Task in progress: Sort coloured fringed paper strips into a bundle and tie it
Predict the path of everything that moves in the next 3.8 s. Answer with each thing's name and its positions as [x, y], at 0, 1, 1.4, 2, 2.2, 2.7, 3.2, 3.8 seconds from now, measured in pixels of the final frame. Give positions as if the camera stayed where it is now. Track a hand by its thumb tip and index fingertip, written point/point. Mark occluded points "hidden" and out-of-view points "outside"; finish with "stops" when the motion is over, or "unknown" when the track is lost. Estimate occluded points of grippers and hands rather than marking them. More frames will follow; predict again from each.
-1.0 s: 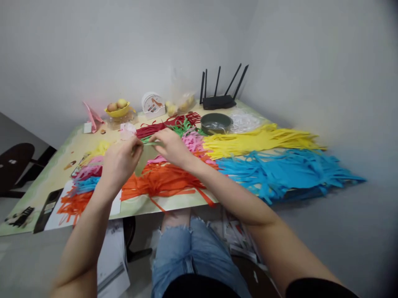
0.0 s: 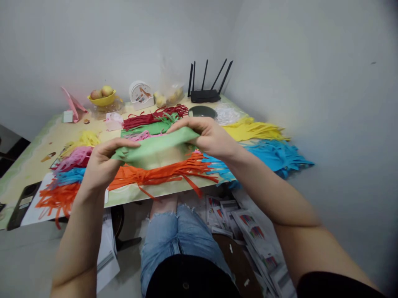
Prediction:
green fringed paper sheet: [157, 146] [161, 149] [163, 152] [162, 154] [162, 154] [164, 155] [162, 153] [166, 155]
left hand: [133, 151]/[133, 147] [148, 158]/[143, 142] [145, 156]/[135, 160] [141, 163]/[145, 163] [147, 161]/[138, 165] [148, 160]/[142, 160] [144, 158]/[144, 159] [153, 162]/[151, 156]
right hand: [178, 141]/[168, 137] [180, 144]/[174, 137] [182, 145]/[184, 143] [187, 150]/[181, 155] [187, 154]/[182, 160] [180, 155]/[182, 155] [182, 152]/[174, 151] [181, 153]/[176, 151]

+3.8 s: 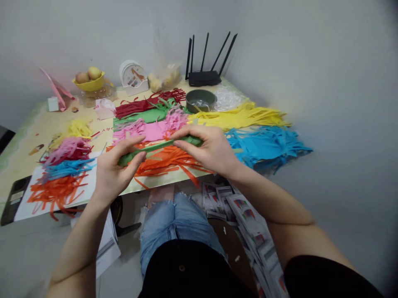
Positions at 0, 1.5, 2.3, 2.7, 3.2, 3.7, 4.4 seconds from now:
green fringed paper sheet: [158, 147] [159, 132] [146, 96] [142, 100] [137, 104] [143, 113] [148, 118]
thin silver twist tie: hidden hidden hidden hidden hidden [171, 92] [139, 89]
left hand: [144, 155]/[142, 148] [154, 137]/[162, 136] [144, 93]/[143, 94] unknown
right hand: [175, 143]/[170, 141] [167, 136]/[161, 136] [147, 97]/[143, 96] [193, 97]/[196, 95] [194, 103]/[197, 99] [174, 91]/[172, 93] [146, 96]/[145, 99]

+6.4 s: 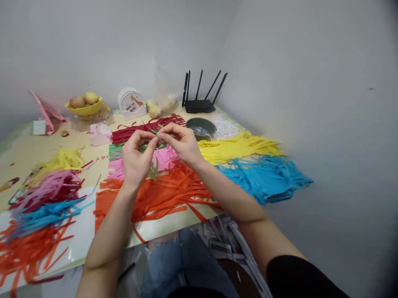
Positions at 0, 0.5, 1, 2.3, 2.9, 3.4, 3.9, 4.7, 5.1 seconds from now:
green fringed paper sheet: [154, 159] [156, 158] [158, 157] [48, 161] stops
green fringed paper sheet: [117, 151] [117, 151] [117, 151] [117, 151] [158, 130] [166, 122] [69, 111] [103, 219] [88, 159]
left hand: [161, 137]/[155, 140] [159, 140]/[155, 140] [162, 139]/[153, 136] [115, 146]/[120, 146] [150, 145]/[151, 146] [136, 127]/[136, 125] [23, 106]/[22, 100] [71, 156]/[72, 143] [65, 131]/[66, 136]
right hand: [158, 135]/[160, 138] [158, 136]/[157, 138] [155, 137]/[155, 139] [165, 146]/[163, 146] [164, 140]/[163, 139] [144, 144]/[145, 140] [155, 127]/[157, 127] [121, 141]/[105, 139] [110, 91]/[90, 89]

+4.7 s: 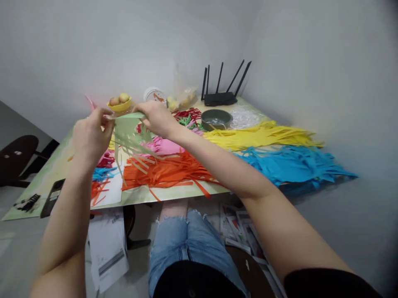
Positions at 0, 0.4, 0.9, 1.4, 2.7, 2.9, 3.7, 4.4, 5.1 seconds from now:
green fringed paper sheet: [129, 130] [124, 109] [137, 93] [174, 91] [172, 161] [179, 165] [178, 159] [177, 154] [185, 159]
left hand: [114, 122]/[115, 116] [110, 113]/[110, 116] unknown
right hand: [141, 116]/[132, 116] [135, 82]/[125, 83] [127, 62]/[129, 61] [171, 86]/[168, 92] [208, 154]/[192, 150] [201, 151]/[188, 146] [183, 155]/[188, 154] [200, 156]/[189, 161] [189, 162]/[180, 153]

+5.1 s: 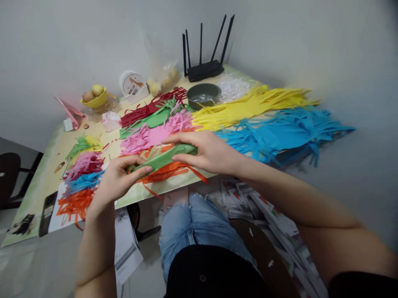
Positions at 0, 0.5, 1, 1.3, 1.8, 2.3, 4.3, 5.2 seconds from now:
green fringed paper sheet: [160, 158] [156, 159] [156, 161] [159, 160] [156, 163] [159, 170] [120, 116] [144, 130]
left hand: [154, 168]/[148, 175] [140, 167]/[142, 161] [140, 169]/[137, 183] [147, 169]/[146, 164] [143, 170]/[145, 164] [149, 180]/[151, 182] [110, 102]/[108, 104] [143, 108]/[142, 111]
right hand: [173, 156]/[162, 148] [172, 156]/[166, 156] [171, 158]/[171, 163] [174, 156]/[169, 153] [170, 161]/[163, 160] [176, 166]/[167, 171] [195, 102]/[197, 97] [151, 98]/[153, 100]

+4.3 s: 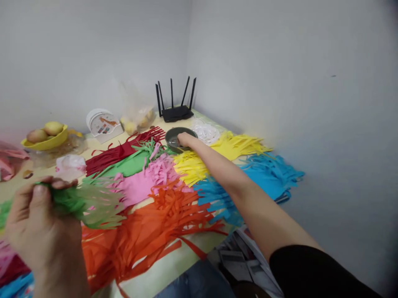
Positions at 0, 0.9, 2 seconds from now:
green fringed paper sheet: [78, 203] [120, 214] [109, 217]
thin silver twist tie: hidden [129, 170] [109, 187]
left hand: [59, 184]/[56, 184] [119, 182]/[118, 180] [107, 193]/[110, 193]
right hand: [176, 146]/[177, 141] [131, 168]/[133, 165] [102, 199]/[116, 188]

